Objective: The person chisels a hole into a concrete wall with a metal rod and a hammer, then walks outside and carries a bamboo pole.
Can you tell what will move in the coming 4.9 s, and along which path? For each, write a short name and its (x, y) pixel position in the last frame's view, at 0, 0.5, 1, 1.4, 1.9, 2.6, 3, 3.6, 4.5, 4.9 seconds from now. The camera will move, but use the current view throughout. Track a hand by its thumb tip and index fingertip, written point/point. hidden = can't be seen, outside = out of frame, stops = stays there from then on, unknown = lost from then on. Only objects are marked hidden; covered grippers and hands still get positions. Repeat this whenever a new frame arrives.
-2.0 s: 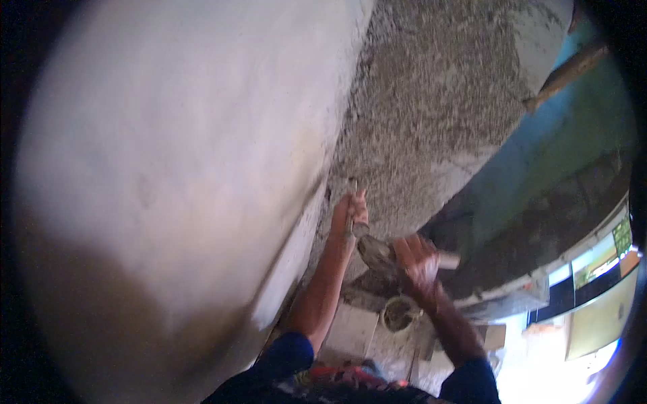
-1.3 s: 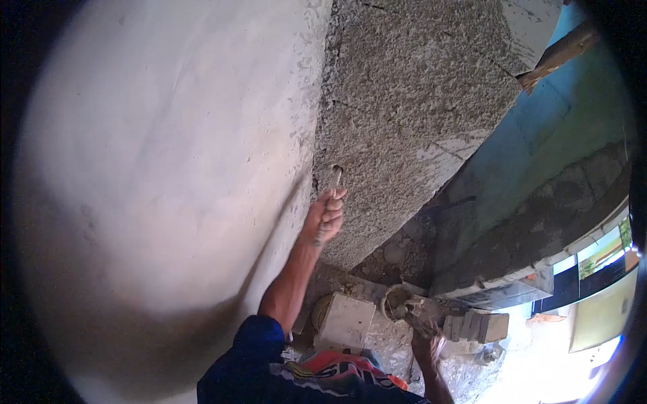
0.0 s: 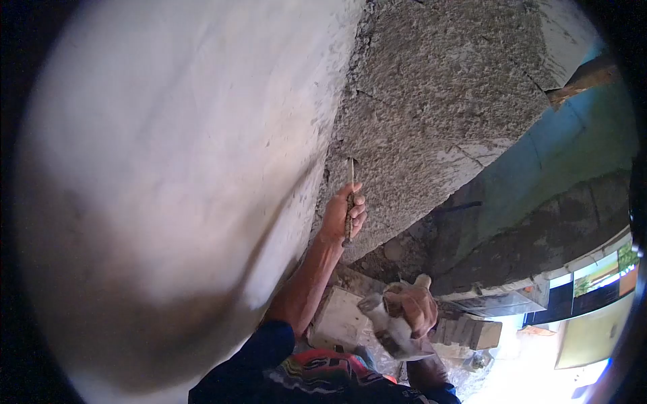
metal rod chisel: (351, 200) (349, 199) (349, 197) (351, 193) (350, 192) (352, 193) (351, 194) (354, 202) (356, 221) (337, 217)
claw hammer with wooden handle: (402, 313) (386, 279) (388, 290) (390, 318) (394, 257) (398, 254) (384, 269) (392, 264) (424, 345) (405, 330)
left hand: (352, 185)/(358, 187) (350, 181)/(359, 185) (350, 177)/(354, 183) (348, 174)/(354, 181) (346, 177)/(353, 183) (346, 178)/(354, 185) (352, 167)/(357, 176) (353, 184)/(360, 193) (358, 213)/(367, 215) (338, 210)/(350, 211)
right hand: (389, 306)/(399, 299) (376, 287)/(380, 287) (379, 286)/(388, 281) (381, 293)/(388, 284) (384, 257)/(387, 248) (393, 250)/(395, 243) (374, 270)/(381, 260) (383, 264)/(387, 257) (418, 348)/(421, 343) (394, 332)/(398, 324)

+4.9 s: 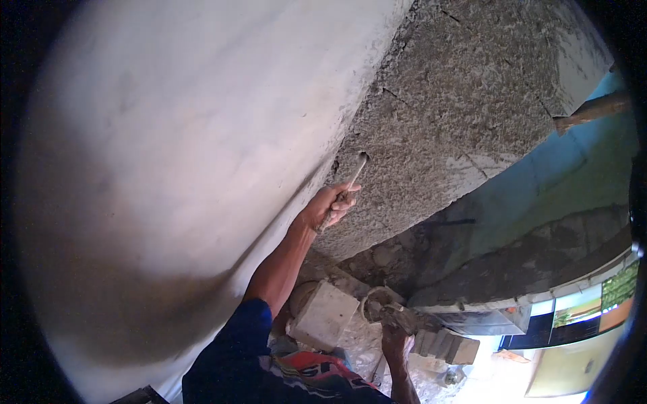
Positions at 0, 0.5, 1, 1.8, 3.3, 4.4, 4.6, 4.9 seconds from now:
metal rod chisel: (343, 192) (347, 187) (351, 187) (358, 186) (368, 195) (367, 210) (371, 207) (374, 240)
claw hammer with wooden handle: (397, 323) (367, 287) (386, 238) (350, 267) (360, 275) (419, 348) (417, 358) (419, 349)
left hand: (346, 183)/(357, 189) (351, 175)/(362, 183) (354, 171)/(360, 177) (361, 168)/(368, 175) (372, 178)/(379, 184) (371, 199)/(371, 204) (375, 196)/(384, 198) (379, 237)/(377, 232)
right hand: (385, 324)/(390, 315) (361, 287)/(363, 272) (381, 236)/(388, 230) (352, 265)/(352, 254) (365, 272)/(366, 266) (411, 348)/(415, 339) (411, 358)/(414, 356) (409, 351)/(413, 350)

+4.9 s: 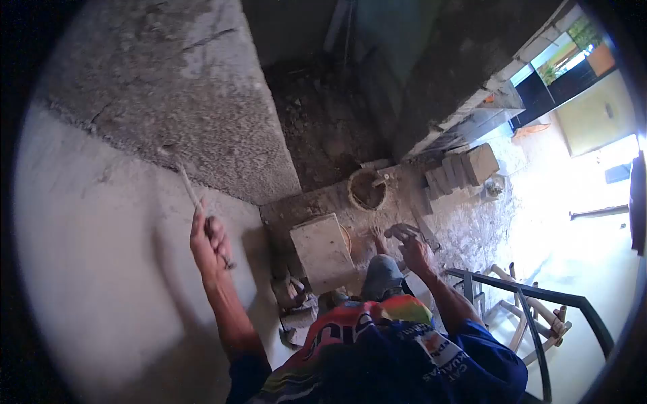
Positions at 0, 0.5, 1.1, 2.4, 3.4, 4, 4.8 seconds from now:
metal rod chisel: (204, 216) (325, 249) (365, 192) (279, 98) (255, 105) (219, 87) (228, 60)
claw hammer with wooden handle: (408, 238) (423, 195) (469, 220) (410, 128) hidden hidden hidden
left hand: (199, 214)/(206, 201) (326, 248)/(320, 243) (364, 187)/(364, 190) (280, 99)/(285, 103) (257, 101)/(261, 104) (214, 88)/(217, 88) (225, 60)/(220, 63)
right hand: (399, 250)/(404, 243) (422, 205)/(422, 200) (466, 228)/(469, 226) (407, 138)/(410, 133) (307, 60)/(307, 60) (270, 63)/(270, 65) (221, 80)/(218, 83)

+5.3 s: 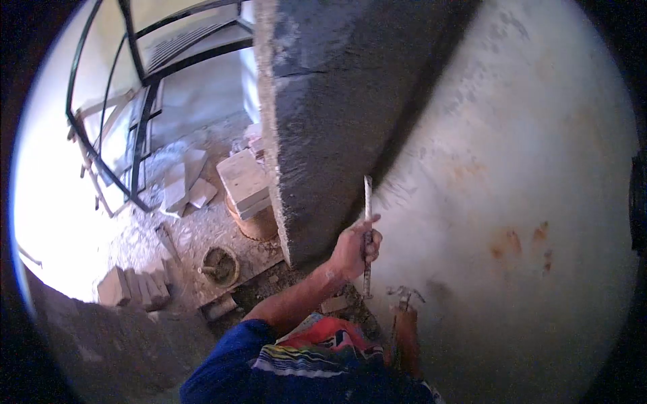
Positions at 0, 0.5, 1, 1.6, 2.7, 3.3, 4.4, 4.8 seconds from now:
metal rod chisel: (368, 235) (394, 205) (408, 182) (425, 166) (430, 153) (425, 150) stops
claw hammer with wooden handle: (405, 303) (424, 292) (448, 278) (521, 269) (550, 251) (492, 213) (532, 232) (494, 211)
left hand: (369, 224)/(378, 222) (388, 182)/(402, 187) (396, 160)/(407, 162) (404, 145)/(417, 146) (405, 139)/(416, 138) (405, 138)/(415, 137) (406, 135)/(413, 134) (401, 134)/(411, 133)
right hand: (392, 308)/(396, 309) (412, 291)/(416, 297) (437, 276)/(442, 282) (513, 254)/(512, 253) (555, 239)/(548, 238) (495, 220)/(499, 215) (541, 223)/(537, 221) (484, 208)/(484, 217)

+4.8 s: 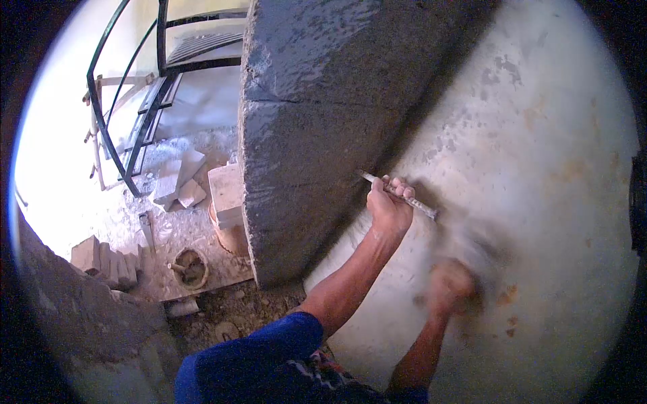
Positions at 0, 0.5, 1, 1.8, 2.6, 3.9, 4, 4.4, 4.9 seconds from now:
metal rod chisel: (398, 193) (396, 197) (395, 200) (385, 201) (373, 208) (385, 234) (374, 233) (363, 228) (363, 222)
claw hammer with wooden handle: (463, 270) (485, 297) (449, 270) (469, 310) (408, 321) (383, 321) stops
left hand: (376, 175)/(386, 175) (374, 179)/(384, 181) (374, 182)/(384, 183) (368, 182)/(377, 186) (371, 198)/(377, 203) (383, 235)/(387, 241) (373, 233)/(378, 239) (368, 222)/(365, 226) (363, 214)/(367, 215)
right hand: (452, 265)/(450, 274) (461, 269)/(454, 276) (434, 263)/(435, 269) (449, 284)/(447, 282) (400, 309)/(397, 316) (375, 312)/(381, 313) stops

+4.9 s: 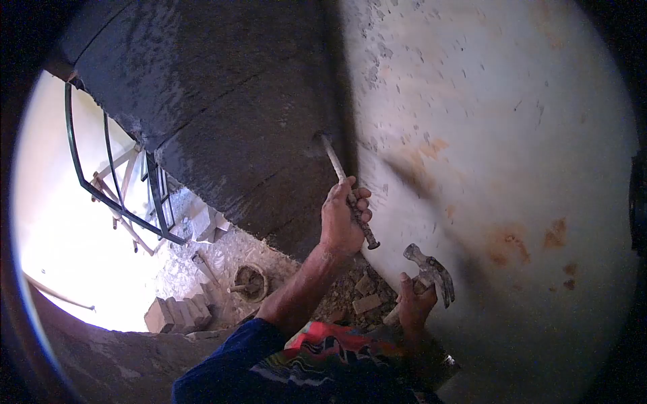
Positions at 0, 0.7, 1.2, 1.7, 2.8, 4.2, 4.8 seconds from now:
metal rod chisel: (349, 190) (359, 179) (362, 174) (360, 180) (355, 159) (361, 164) (361, 170)
claw hammer with wooden handle: (421, 285) (458, 303) (429, 297) (418, 263) (421, 263) (432, 261) (427, 249)
left hand: (343, 182)/(352, 180) (351, 163)/(357, 166) (352, 156)/(362, 160) (370, 161)/(371, 169) (347, 147)/(356, 150) (351, 146)/(359, 151) (350, 157)/(358, 163)
right hand: (407, 278)/(415, 275) (445, 283)/(443, 288) (419, 266)/(419, 260) (404, 251)/(406, 255) (405, 245)/(400, 243) (402, 231)/(400, 235) (410, 233)/(415, 233)

